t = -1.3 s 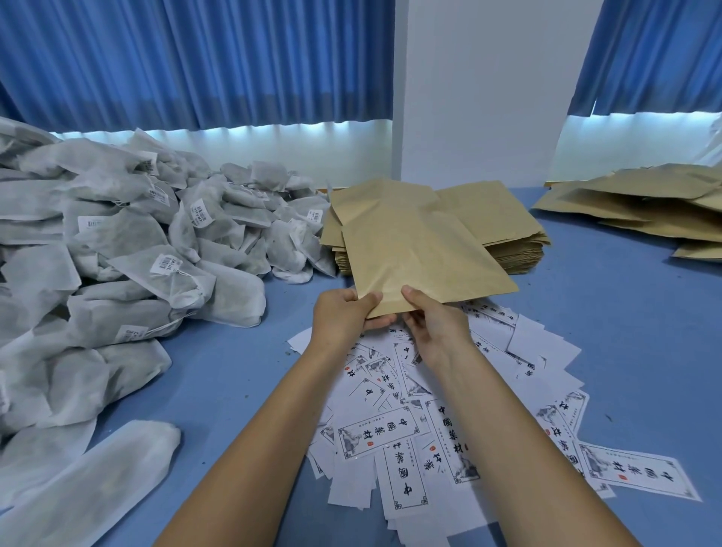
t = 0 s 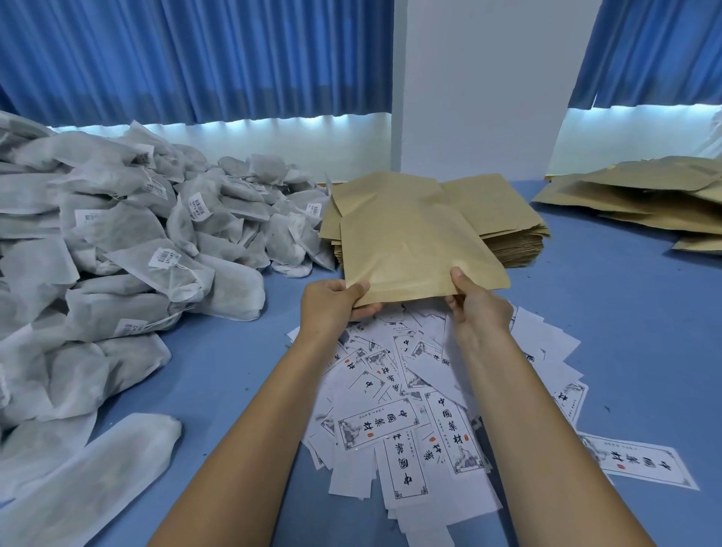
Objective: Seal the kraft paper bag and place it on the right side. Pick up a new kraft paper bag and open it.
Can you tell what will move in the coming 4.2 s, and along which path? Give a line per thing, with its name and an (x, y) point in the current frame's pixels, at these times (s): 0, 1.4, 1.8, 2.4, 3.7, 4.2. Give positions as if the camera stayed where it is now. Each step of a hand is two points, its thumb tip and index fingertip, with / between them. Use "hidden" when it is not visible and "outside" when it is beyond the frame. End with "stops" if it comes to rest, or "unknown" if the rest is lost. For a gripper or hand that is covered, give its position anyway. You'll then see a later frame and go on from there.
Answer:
plain kraft paper bag: (412, 239) outside (673, 217) (650, 224) stops
kraft paper bag with sticker: (485, 205) (485, 205) (485, 205) (438, 202) (367, 226) (367, 226)
left hand: (365, 283)/(364, 291) outside (703, 270)/(657, 245) (457, 259)/(466, 246) (369, 283)/(375, 283) (379, 285)/(378, 284)
right hand: (447, 271)/(459, 278) outside outside/(712, 263) (571, 288)/(557, 289) (391, 285)/(381, 276) (394, 292)/(379, 289)

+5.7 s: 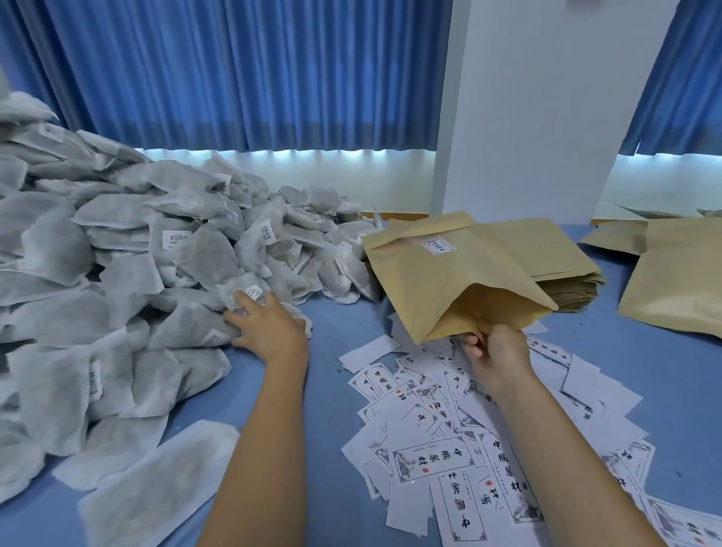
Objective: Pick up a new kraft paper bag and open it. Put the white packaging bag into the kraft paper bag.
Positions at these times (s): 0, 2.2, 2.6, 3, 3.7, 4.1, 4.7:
kraft paper bag with sticker: (451, 274) hidden (514, 263) (511, 236) (460, 249) (477, 251) (493, 261)
bunch of white sachets: (259, 305) (509, 334) (478, 342) (478, 337) (477, 279) (515, 286) (484, 271)
left hand: (298, 321)/(272, 307) (484, 369)/(500, 319) (452, 361)/(470, 316) (453, 354)/(465, 317) (448, 270)/(444, 256) (497, 295)/(495, 291) (433, 246)/(463, 245)

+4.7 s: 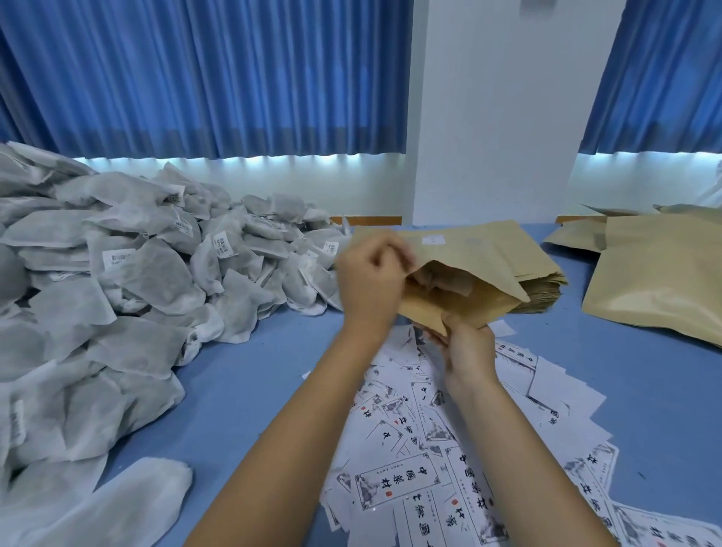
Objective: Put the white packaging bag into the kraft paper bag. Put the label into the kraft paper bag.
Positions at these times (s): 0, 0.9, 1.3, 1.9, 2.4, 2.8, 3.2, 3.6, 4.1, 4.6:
kraft paper bag with sticker: (451, 268) (441, 271) (444, 261) (417, 267) (434, 272) (436, 274) (429, 272) (410, 274) (412, 274) (420, 277)
small bunch of white sachets: (312, 283) (355, 316) (400, 326) (421, 300) (433, 286) (434, 287) (421, 287) (406, 281) (405, 286) (421, 290)
white printed paper label: hidden hidden hidden hidden hidden (423, 339) (438, 324) (419, 307) hidden hidden
left hand: (388, 256)/(417, 254) (364, 331)/(349, 307) (400, 311)/(400, 306) (418, 272)/(413, 264) (402, 396)/(409, 362) (403, 326)/(407, 325) (397, 351)/(412, 349) (390, 340)/(398, 305) (397, 333)/(399, 307) (396, 335)/(402, 330)
right hand: (439, 316)/(440, 310) (439, 314)/(438, 306) (433, 319)/(432, 309) (421, 328)/(422, 314) (436, 322)/(430, 318) (437, 328)/(431, 320) (429, 333)/(421, 324) (411, 319)/(405, 319) (419, 323)/(412, 323) (435, 334)/(426, 329)

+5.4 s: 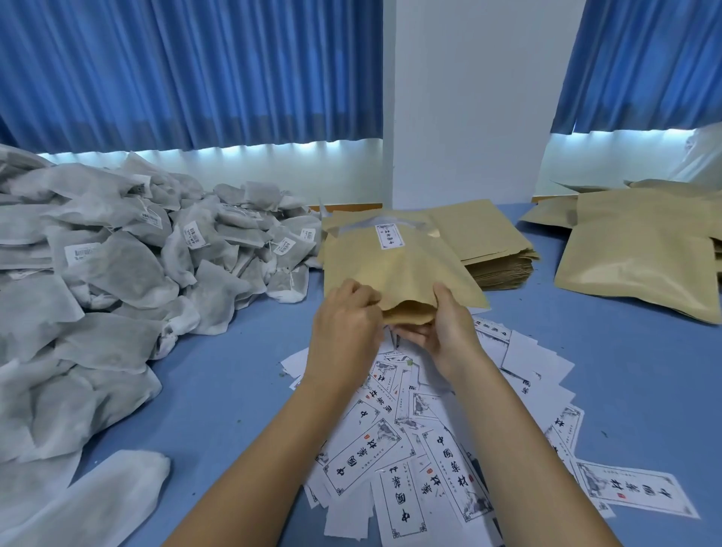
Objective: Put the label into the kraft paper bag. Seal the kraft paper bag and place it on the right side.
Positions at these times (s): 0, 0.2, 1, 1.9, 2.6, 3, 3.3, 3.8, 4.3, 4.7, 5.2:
kraft paper bag with sticker: (397, 263) (397, 263) (365, 263) (376, 265) (382, 267) (384, 266) (387, 266) (393, 265) (403, 266) (406, 268) (400, 266)
left hand: (362, 325)/(369, 333) (412, 338)/(434, 353) (339, 304)/(332, 293) (351, 307)/(346, 297) (363, 309)/(363, 305) (368, 309)/(372, 310) (373, 310)/(379, 313) (373, 314)/(371, 311) (368, 310)/(373, 322) (379, 319)/(385, 326) (377, 311)/(374, 314)
right hand: (431, 280)/(407, 294) (432, 290)/(416, 291) (432, 301)/(438, 306) (415, 304)/(429, 308) (393, 313)/(404, 310) (388, 311)/(397, 307) (384, 308)/(390, 306) (381, 307)/(390, 304) (387, 312)/(394, 314) (382, 320)/(389, 323) (394, 308)/(404, 301)

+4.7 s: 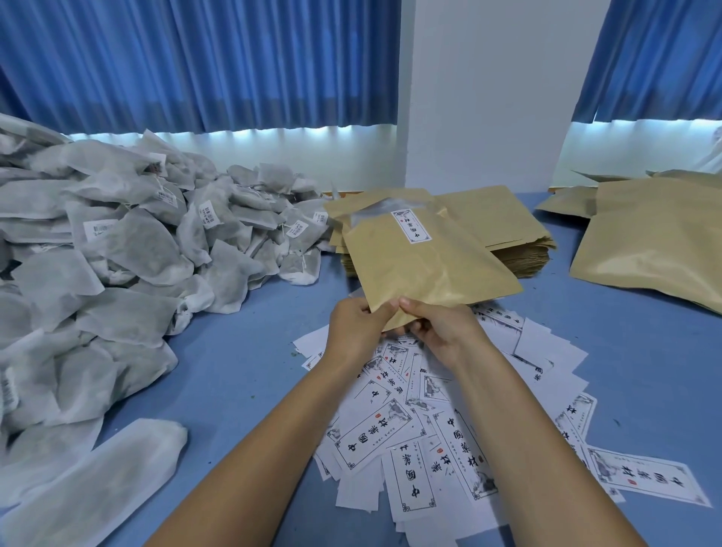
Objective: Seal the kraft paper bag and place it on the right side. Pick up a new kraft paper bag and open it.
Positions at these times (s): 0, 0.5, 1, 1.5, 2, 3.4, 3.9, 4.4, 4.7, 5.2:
kraft paper bag with sticker: (420, 253) (414, 250) (416, 252) (412, 250) (413, 248) outside (689, 212) stops
plain kraft paper bag: (491, 217) (491, 217) (491, 217) (491, 217) (491, 217) (491, 217) (491, 214) (450, 218) (476, 225) (414, 226)
left hand: (392, 302)/(398, 309) (390, 294)/(387, 297) (374, 292)/(376, 303) (382, 294)/(349, 272) (402, 308)/(382, 277) outside/(686, 221) (555, 258)/(553, 218) (467, 258)/(477, 249) (427, 280)/(447, 283) (397, 298)/(400, 276)
right hand: (395, 304)/(401, 306) (407, 292)/(417, 285) (440, 285)/(451, 284) (468, 283)/(470, 289) (431, 288)/(438, 284) outside (645, 306)/(633, 296) (572, 310)/(558, 305) (517, 262)/(506, 269) (403, 287)/(399, 290)

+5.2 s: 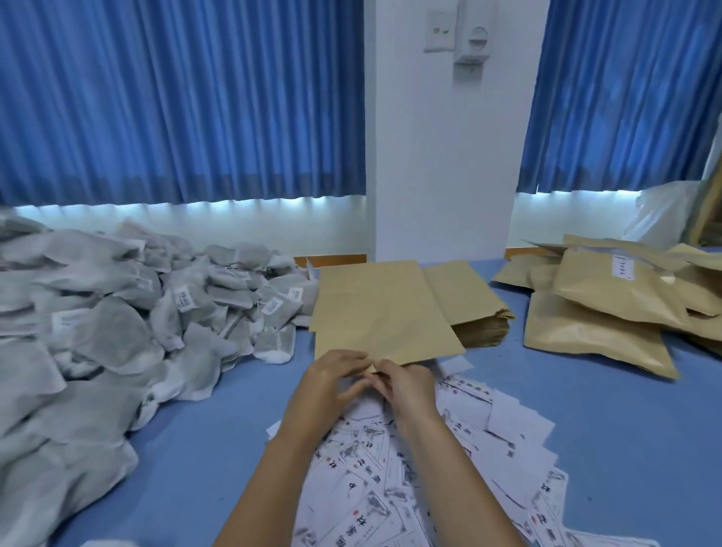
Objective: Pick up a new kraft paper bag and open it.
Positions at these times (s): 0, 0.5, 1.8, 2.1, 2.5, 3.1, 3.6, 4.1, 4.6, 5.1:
plain kraft paper bag: (381, 312) (376, 317) (367, 322) (369, 321) (368, 323) (362, 312) (351, 308) (342, 319) (353, 331) (356, 240)
left hand: (370, 377)/(373, 354) (359, 376)/(364, 364) (358, 367)/(356, 365) (367, 371)/(363, 358) (360, 372)/(367, 361) (360, 367)/(367, 362) (360, 363)/(362, 353) (342, 360)/(340, 378) (356, 375)/(382, 347) (326, 281)/(357, 272)
right hand: (376, 365)/(372, 368) (373, 359)/(380, 373) (380, 362)/(373, 364) (379, 360)/(377, 368) (367, 362)/(368, 370) (369, 365)/(360, 363) (372, 371)/(359, 376) (361, 373)/(355, 375) (382, 358)/(375, 362) (413, 319)/(405, 283)

